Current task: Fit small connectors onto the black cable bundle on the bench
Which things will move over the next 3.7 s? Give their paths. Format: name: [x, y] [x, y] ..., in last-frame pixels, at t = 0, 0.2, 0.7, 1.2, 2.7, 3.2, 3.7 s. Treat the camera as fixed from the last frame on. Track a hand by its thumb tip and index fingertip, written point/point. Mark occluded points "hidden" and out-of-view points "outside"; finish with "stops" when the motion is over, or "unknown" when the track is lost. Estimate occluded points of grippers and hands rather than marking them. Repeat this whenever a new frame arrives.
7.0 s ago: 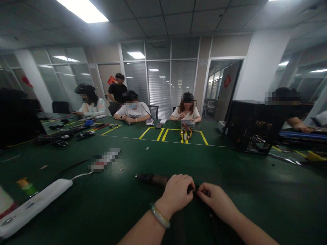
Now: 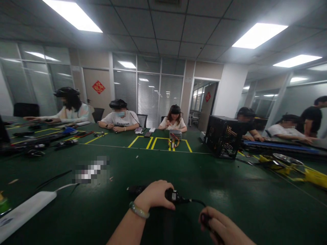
black cylindrical tool with cable: [156, 193] [156, 193] [157, 191] [155, 185] [156, 188] stops
left hand: [175, 213]/[174, 192] [173, 209]/[173, 191] [181, 198]/[180, 192] [179, 191]/[178, 186] [180, 192]/[180, 190] [180, 191]/[180, 190] [182, 192]/[182, 190]
right hand: [207, 220]/[200, 225] [194, 213]/[191, 217] [188, 202]/[189, 210] [185, 188]/[186, 194] [186, 194]/[187, 196] stops

